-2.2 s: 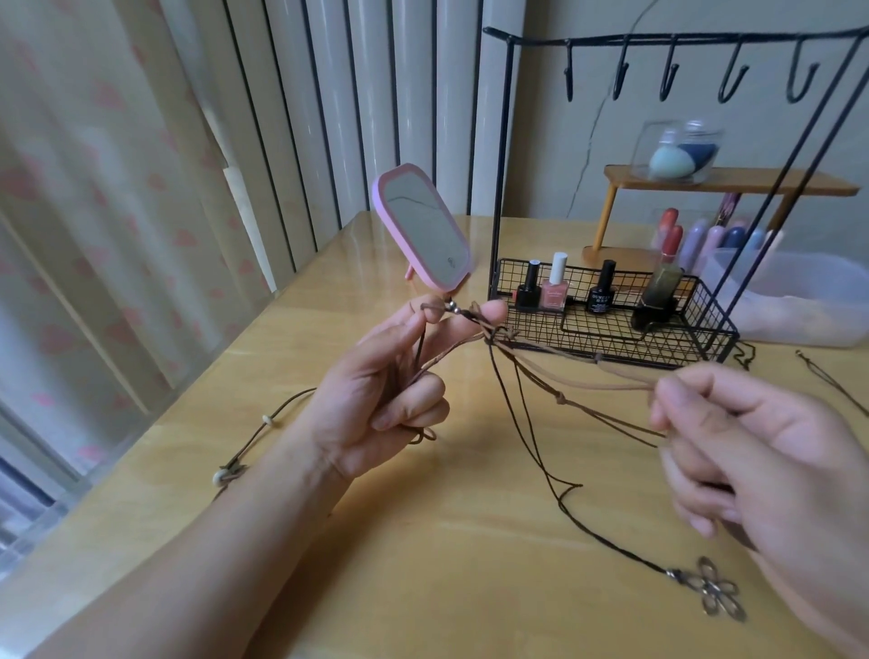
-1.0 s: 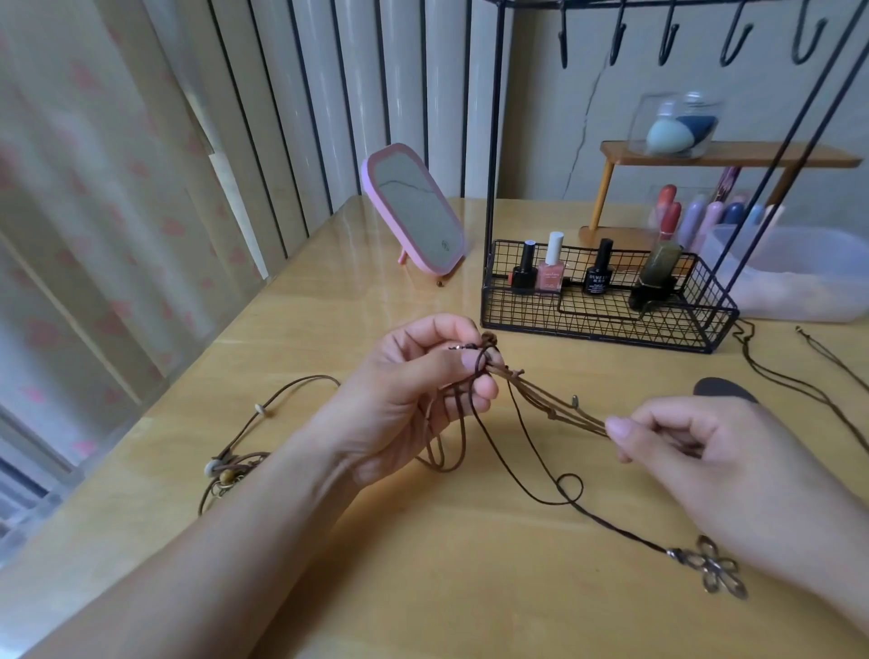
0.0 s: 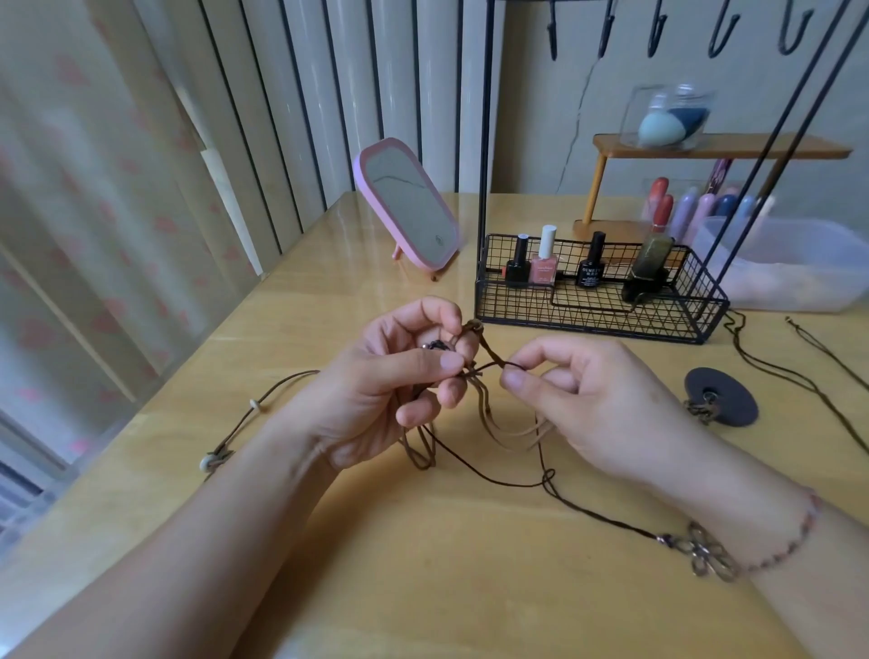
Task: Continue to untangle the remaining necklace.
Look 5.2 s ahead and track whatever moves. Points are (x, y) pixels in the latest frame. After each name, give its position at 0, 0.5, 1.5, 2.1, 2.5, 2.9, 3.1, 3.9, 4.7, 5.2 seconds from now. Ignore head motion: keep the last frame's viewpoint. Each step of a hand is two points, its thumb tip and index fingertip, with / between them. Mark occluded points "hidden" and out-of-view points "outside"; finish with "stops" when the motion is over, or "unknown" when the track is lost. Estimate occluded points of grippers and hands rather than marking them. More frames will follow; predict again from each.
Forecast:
black cord necklace with silver flower pendant: (703, 550) (697, 533) (685, 535) (748, 503) (795, 480) (659, 580) (648, 593) (650, 582) (652, 586) (629, 559)
brown cord necklace with dark disc pendants: (720, 397) (739, 391) (849, 428) (677, 410) (603, 402) (641, 418) (509, 356) (645, 427) (654, 432) (680, 443)
brown cord necklace with metal leaf pendant: (217, 461) (220, 456) (290, 549) (266, 533) (253, 525) (228, 570) (218, 585) (221, 575) (223, 566) (205, 619)
left hand: (473, 372)/(459, 335) (446, 353)/(440, 326) (483, 188)/(469, 125) unknown
right hand: (499, 368)/(508, 390) (599, 363)/(620, 408) (654, 311)/(658, 367) unknown

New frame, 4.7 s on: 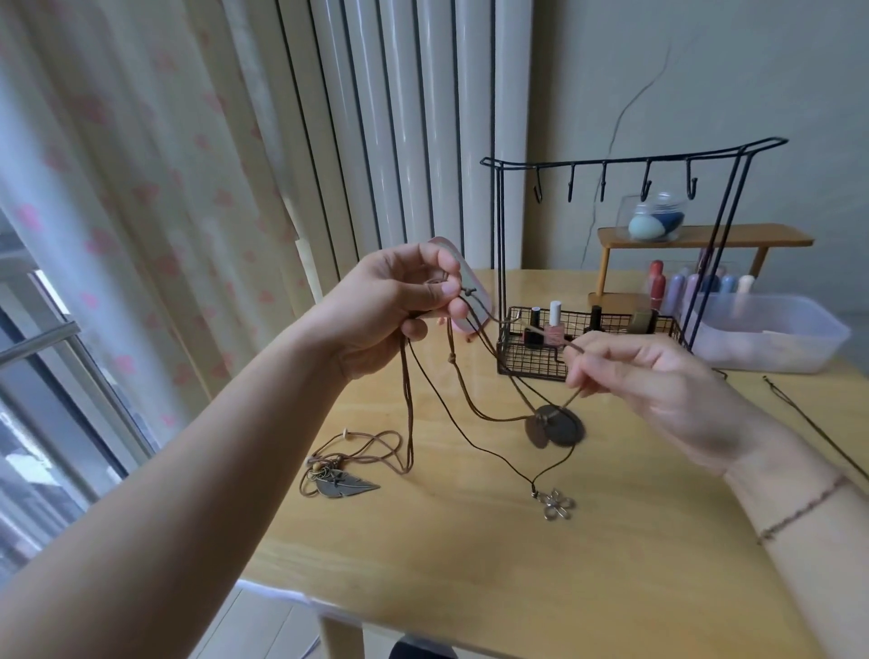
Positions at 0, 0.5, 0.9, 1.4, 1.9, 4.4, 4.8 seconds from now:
brown cord necklace with dark disc pendants: (559, 425) (563, 426) (525, 420) (549, 421) (554, 425) hidden hidden
left hand: (451, 295)/(457, 272) (480, 288)/(486, 263) (466, 294)/(497, 287) (444, 372)/(492, 325) (474, 390)/(496, 355) unknown
right hand: (580, 358)/(566, 393) (544, 349)/(529, 358) (487, 376)/(524, 294) (518, 418)/(518, 332) (567, 373)/(565, 394) unknown

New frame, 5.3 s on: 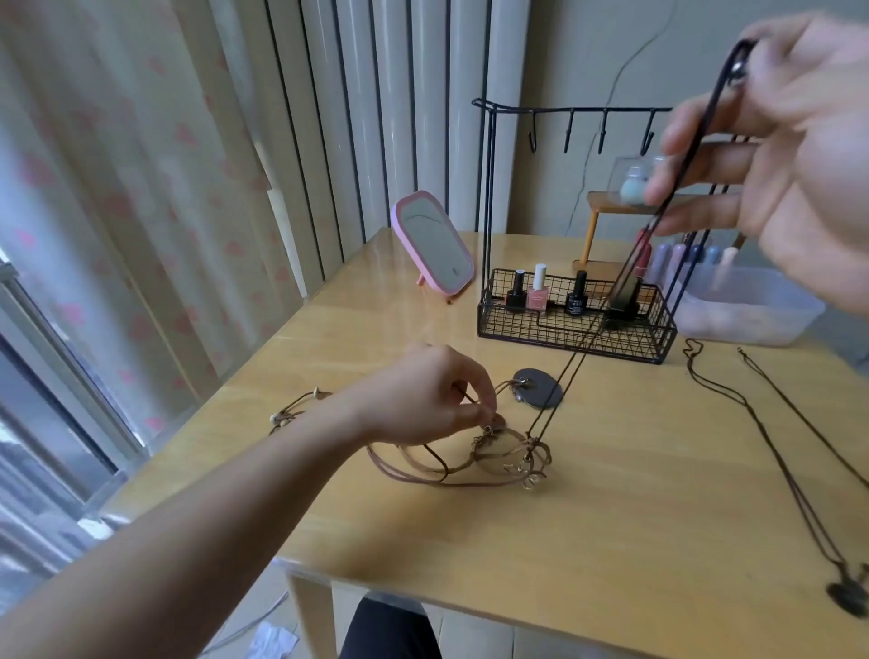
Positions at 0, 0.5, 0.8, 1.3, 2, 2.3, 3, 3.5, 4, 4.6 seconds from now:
black cord necklace with silver flower pendant: hidden hidden (558, 477) (558, 477) (556, 482) (553, 481) (555, 483) (524, 457) (486, 392) (415, 394)

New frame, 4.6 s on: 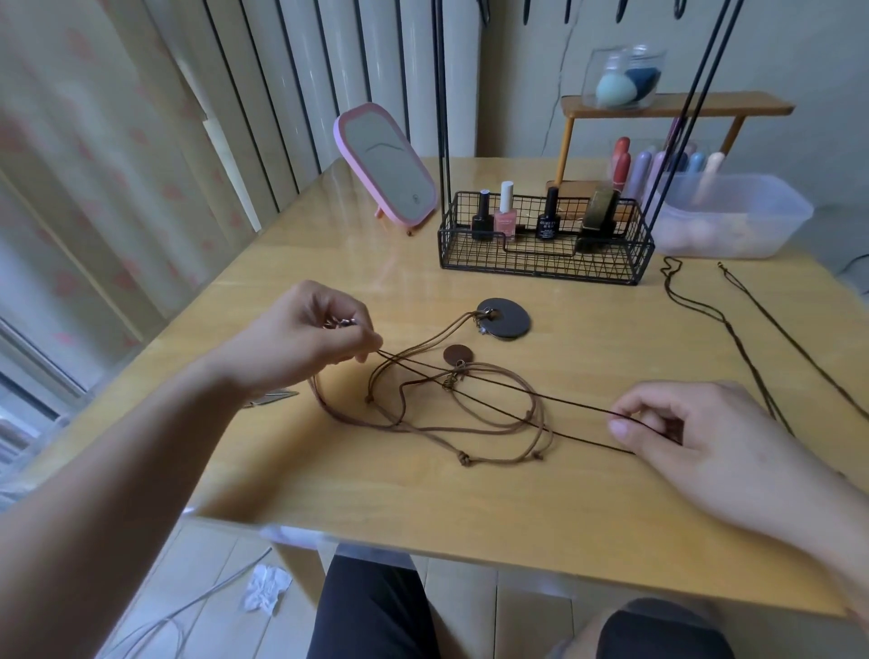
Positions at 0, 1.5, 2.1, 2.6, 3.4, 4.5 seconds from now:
black cord necklace with silver flower pendant: (339, 325) (310, 438) (310, 438) (310, 438) (415, 482) (312, 436)
brown cord necklace with dark disc pendants: (502, 318) (592, 322) (693, 332) (722, 322) (716, 326) (725, 331)
brown cord necklace with metal leaf pendant: (269, 397) (333, 386) (257, 374) stops
left hand: (383, 342)/(361, 365) (343, 379)/(342, 378) (405, 300)/(405, 284) (476, 419)/(474, 385) (447, 449)/(448, 460) (363, 244)/(352, 255)
right hand: (607, 429)/(615, 443) (569, 260)/(555, 270) (612, 286)/(622, 287) (649, 203)/(683, 252) (628, 218)/(651, 259) (650, 209)/(652, 234)

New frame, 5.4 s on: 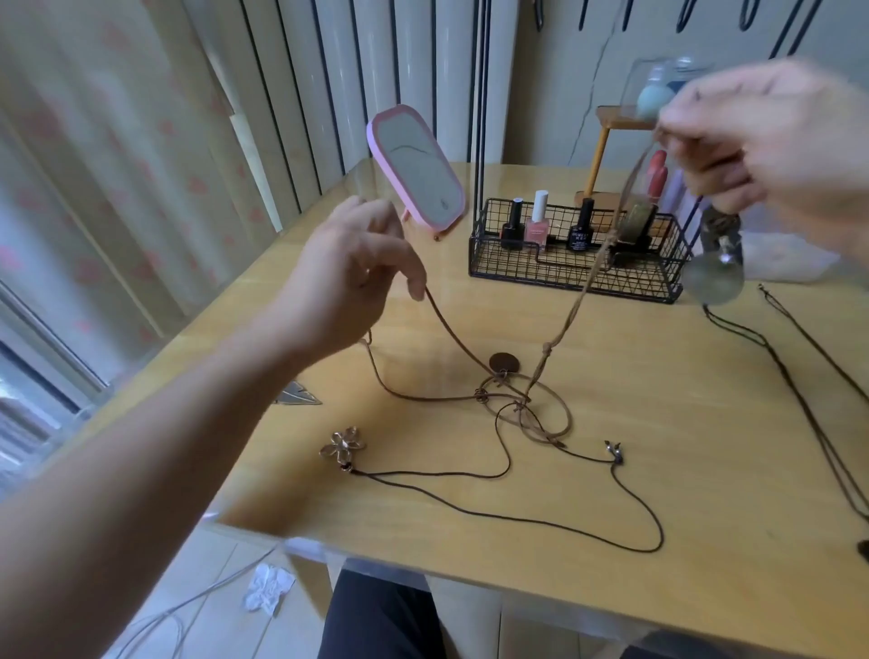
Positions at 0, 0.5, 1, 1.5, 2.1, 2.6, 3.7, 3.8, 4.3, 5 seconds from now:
black cord necklace with silver flower pendant: (344, 446) (344, 446) (344, 446) (344, 446) (344, 446) (344, 446) (344, 446) (332, 445) (286, 441) (244, 437)
brown cord necklace with dark disc pendants: (716, 261) (575, 257) (532, 294) (530, 301) (495, 334) hidden hidden hidden hidden (633, 389)
brown cord necklace with metal leaf pendant: (296, 394) (256, 359) (254, 359) (385, 368) (287, 389) stops
left hand: (395, 254)/(419, 286) (443, 239)/(450, 182) (467, 215)/(454, 169) (477, 256)/(484, 277) (457, 193)/(496, 223) unknown
right hand: (656, 119)/(690, 161) (482, 137)/(498, 181) (452, 205)/(462, 252) (459, 208)/(454, 248) (525, 249)/(511, 193) unknown

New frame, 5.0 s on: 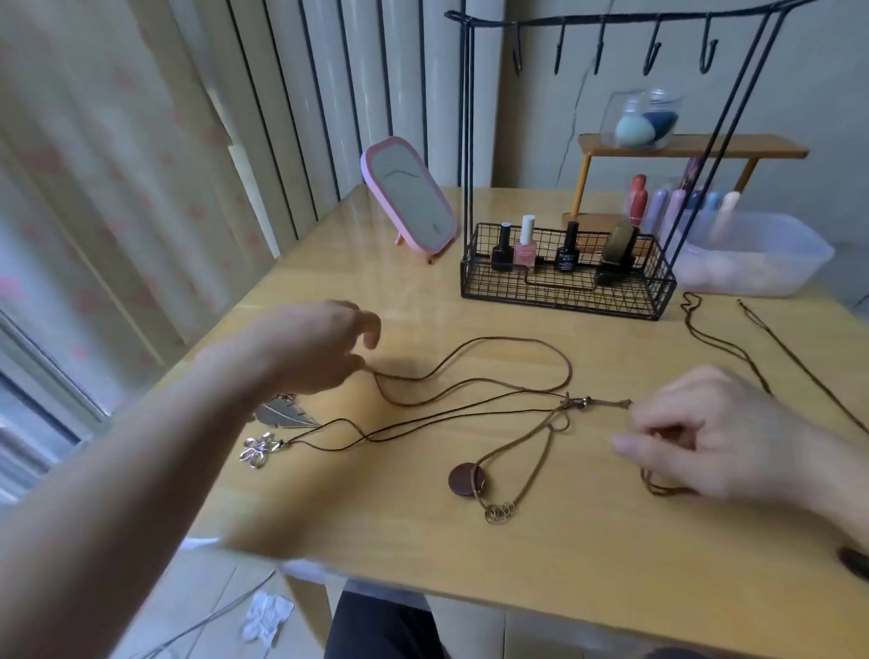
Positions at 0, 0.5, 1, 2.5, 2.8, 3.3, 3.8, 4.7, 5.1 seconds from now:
brown cord necklace with dark disc pendants: (618, 405) (662, 438) stops
brown cord necklace with metal leaf pendant: (285, 412) (285, 412) (243, 389) (260, 382) (261, 402) (223, 410) (261, 328) (218, 356) (324, 274)
left hand: (375, 360)/(379, 341) (282, 365)/(292, 367) (303, 345)/(297, 355) (269, 313)/(295, 319) (287, 315)/(303, 285) (297, 349)/(298, 354) (257, 335)/(260, 357) (293, 286)/(290, 296) (289, 272)/(297, 284)
right hand: (607, 442)/(676, 454) (549, 351)/(571, 363) unknown

